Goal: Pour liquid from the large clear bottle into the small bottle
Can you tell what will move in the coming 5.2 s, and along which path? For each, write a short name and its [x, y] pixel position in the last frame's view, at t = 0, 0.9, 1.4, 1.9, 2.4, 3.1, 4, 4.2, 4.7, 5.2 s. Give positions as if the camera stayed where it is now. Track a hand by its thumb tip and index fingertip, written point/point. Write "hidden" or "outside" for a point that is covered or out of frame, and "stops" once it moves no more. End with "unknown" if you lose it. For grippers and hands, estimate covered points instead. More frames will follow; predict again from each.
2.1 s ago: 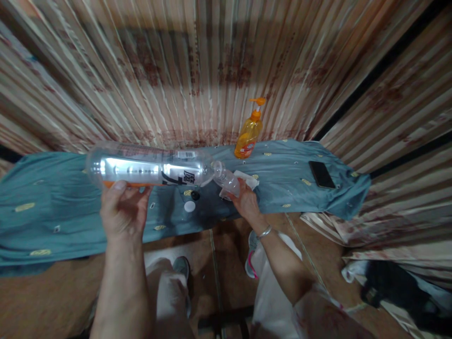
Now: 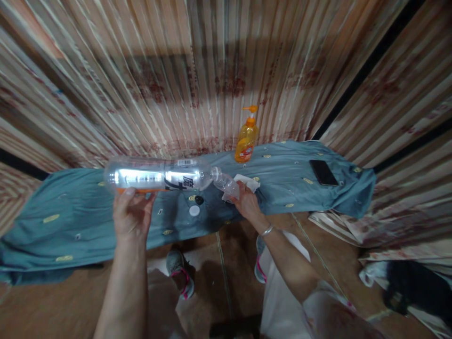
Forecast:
left hand: [137, 188]/[131, 185] [140, 190]/[132, 185] [140, 191]/[132, 187] [140, 192]/[135, 185] [141, 191]/[137, 187] [143, 190]/[132, 176] [143, 189]/[129, 173] [144, 190]/[127, 171] [143, 189]/[129, 172] [143, 189]/[124, 171]

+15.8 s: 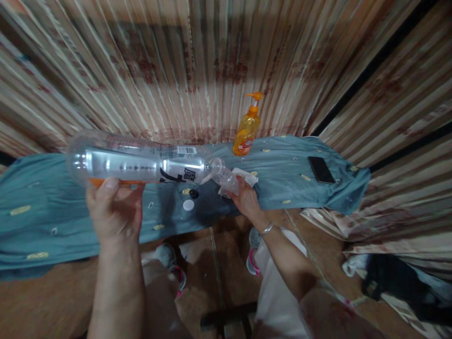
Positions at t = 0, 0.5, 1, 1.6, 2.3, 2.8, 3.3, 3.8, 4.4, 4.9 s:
left hand: [126, 179]/[107, 157] [129, 179]/[107, 154] [128, 179]/[105, 155] [129, 178]/[107, 154] [128, 178]/[111, 156] [126, 179]/[106, 155] [127, 178]/[105, 152] [129, 178]/[99, 150] stops

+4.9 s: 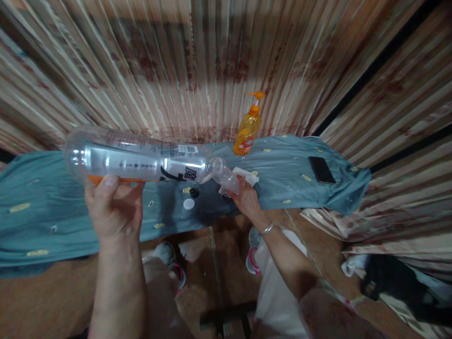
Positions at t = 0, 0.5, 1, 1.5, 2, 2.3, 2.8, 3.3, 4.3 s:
left hand: [129, 176]/[99, 146] [128, 177]/[97, 147] [127, 177]/[99, 147] [127, 177]/[105, 151] [126, 177]/[102, 147] [128, 177]/[92, 142] [127, 176]/[95, 143] [128, 175]/[92, 141] [127, 175]/[90, 141]

